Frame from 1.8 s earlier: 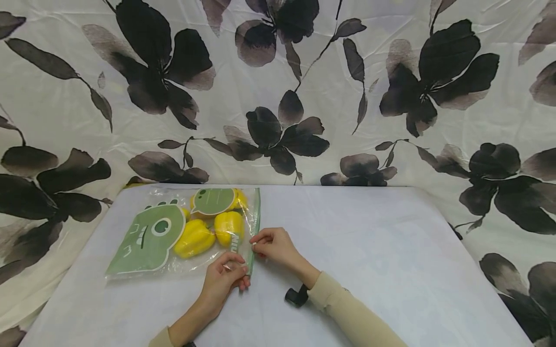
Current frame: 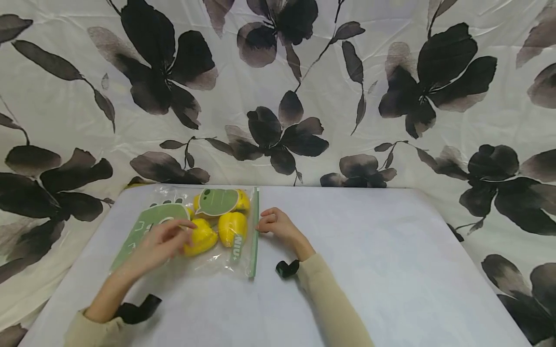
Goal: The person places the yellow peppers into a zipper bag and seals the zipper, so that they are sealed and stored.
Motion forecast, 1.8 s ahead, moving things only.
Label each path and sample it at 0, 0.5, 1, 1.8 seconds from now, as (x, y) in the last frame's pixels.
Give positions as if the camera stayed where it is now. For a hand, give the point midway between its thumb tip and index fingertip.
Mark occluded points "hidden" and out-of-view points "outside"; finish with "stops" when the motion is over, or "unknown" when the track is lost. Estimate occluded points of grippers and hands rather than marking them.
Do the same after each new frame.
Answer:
green dinosaur zipper bag with yellow peppers: (192, 231) (191, 231) (193, 229) (267, 224)
left hand: (189, 229) (141, 225) (145, 225) (214, 220)
right hand: (252, 220) (249, 220) (251, 218) (313, 215)

